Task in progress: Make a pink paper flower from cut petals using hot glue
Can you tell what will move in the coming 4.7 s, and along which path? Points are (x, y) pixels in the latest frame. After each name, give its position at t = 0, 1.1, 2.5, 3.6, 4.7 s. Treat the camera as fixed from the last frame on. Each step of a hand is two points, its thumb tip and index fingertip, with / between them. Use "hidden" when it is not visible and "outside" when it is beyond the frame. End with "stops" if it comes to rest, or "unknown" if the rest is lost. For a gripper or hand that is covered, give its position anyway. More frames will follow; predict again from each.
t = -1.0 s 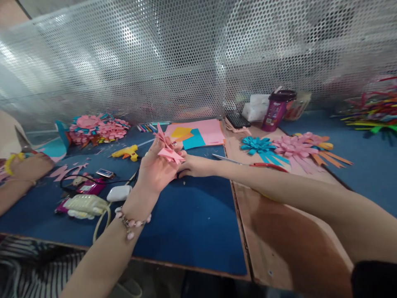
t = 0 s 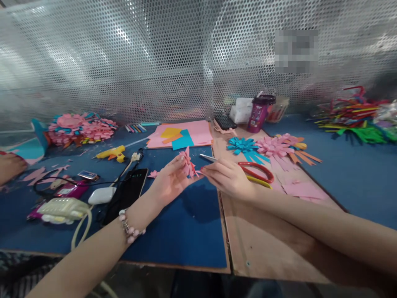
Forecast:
pink paper flower ring: (189, 164) (203, 187) (205, 179) stops
small pink paper petal: (200, 173) (207, 178) hidden hidden hidden
left hand: (184, 158)/(182, 159) (203, 180)/(195, 179) (203, 175)/(202, 172) stops
right hand: (207, 177)/(200, 175) (206, 182)/(207, 186) (207, 169)/(209, 177) (204, 171)/(207, 180) (206, 173)/(206, 179)

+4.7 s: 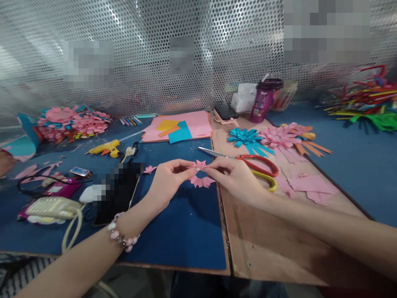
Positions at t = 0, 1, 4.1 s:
pink paper flower ring: (201, 175) (217, 209) (222, 220)
left hand: (200, 168)/(197, 166) (209, 208)/(219, 208) (217, 215)/(221, 212)
right hand: (204, 168)/(204, 175) (225, 212)/(222, 214) (243, 234)/(227, 221)

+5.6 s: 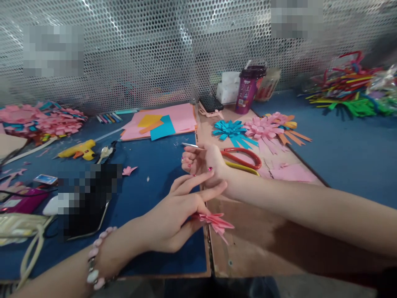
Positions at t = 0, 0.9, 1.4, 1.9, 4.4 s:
pink paper flower ring: (216, 223) (199, 200) (174, 167) (177, 172) (62, 113)
yellow hot glue gun: (78, 150) (78, 150) (78, 150) (78, 150) (77, 114)
left hand: (203, 218)/(208, 220) (193, 202)/(198, 202) (175, 164)/(173, 172) (177, 168)/(178, 167) (68, 113)/(74, 109)
right hand: (195, 146)/(189, 146) (186, 146)/(184, 149) (170, 165)/(172, 161) (171, 163)/(180, 166) (178, 140)/(176, 155)

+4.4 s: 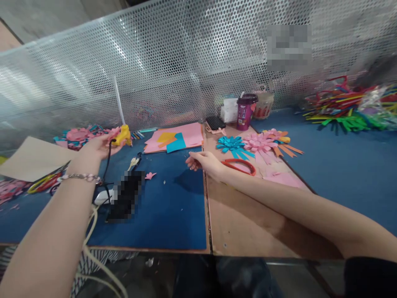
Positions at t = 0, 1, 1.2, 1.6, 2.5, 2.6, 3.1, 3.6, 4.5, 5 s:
pink paper flower ring: (113, 135) (197, 158) (184, 156) (177, 159) stops
yellow hot glue gun: (123, 136) (216, 149) (225, 146) (211, 156) (206, 164) (205, 165) (206, 166) (207, 166) (206, 169) (206, 171)
left hand: (116, 135)/(120, 132) (198, 152)/(199, 152) (185, 150)/(185, 152) (176, 155)/(175, 153) (176, 158)/(176, 157) (177, 159)/(176, 157) (178, 160)/(176, 159) stops
right hand: (188, 153)/(186, 163) (205, 152)/(201, 156) (213, 151)/(210, 154) (204, 169)/(203, 170) (200, 176)/(196, 179) (200, 177)/(197, 181) (201, 178)/(203, 187) (202, 179)/(205, 188) (201, 181)/(204, 187) (201, 182)/(205, 191)

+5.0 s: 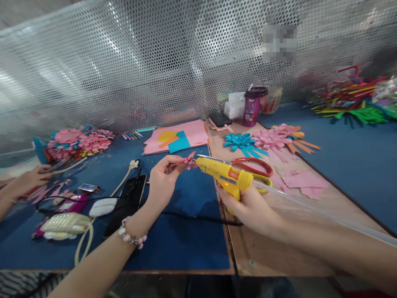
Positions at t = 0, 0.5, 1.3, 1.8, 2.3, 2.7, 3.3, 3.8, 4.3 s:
pink paper flower ring: (187, 162) (186, 161) (149, 143) (106, 134) (113, 136) (119, 140) (144, 146) (180, 163) (191, 169)
yellow hot glue gun: (225, 174) (224, 173) (196, 127) (151, 145) (111, 160) (115, 160) stops
small pink paper petal: (148, 181) (148, 181) (148, 181) (148, 181) (148, 181) (148, 181) (162, 180) (199, 173) (202, 165)
left hand: (187, 163)/(184, 162) (185, 160)/(182, 161) (146, 142)/(143, 147) (103, 136)/(101, 142) (109, 136)/(109, 143) (119, 140)/(115, 144) (144, 146)/(142, 149) (178, 159)/(177, 161) (189, 165)/(188, 166)
right hand: (217, 188)/(221, 198) (216, 185)/(222, 196) (182, 131)/(185, 137) unknown

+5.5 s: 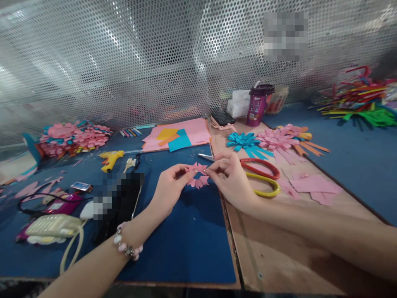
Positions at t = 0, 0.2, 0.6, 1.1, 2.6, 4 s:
right hand: (206, 169)/(215, 161) (206, 169)/(215, 160) (206, 169)/(215, 161) (207, 169)/(212, 160) (201, 171)/(201, 176) (203, 173)/(198, 175)

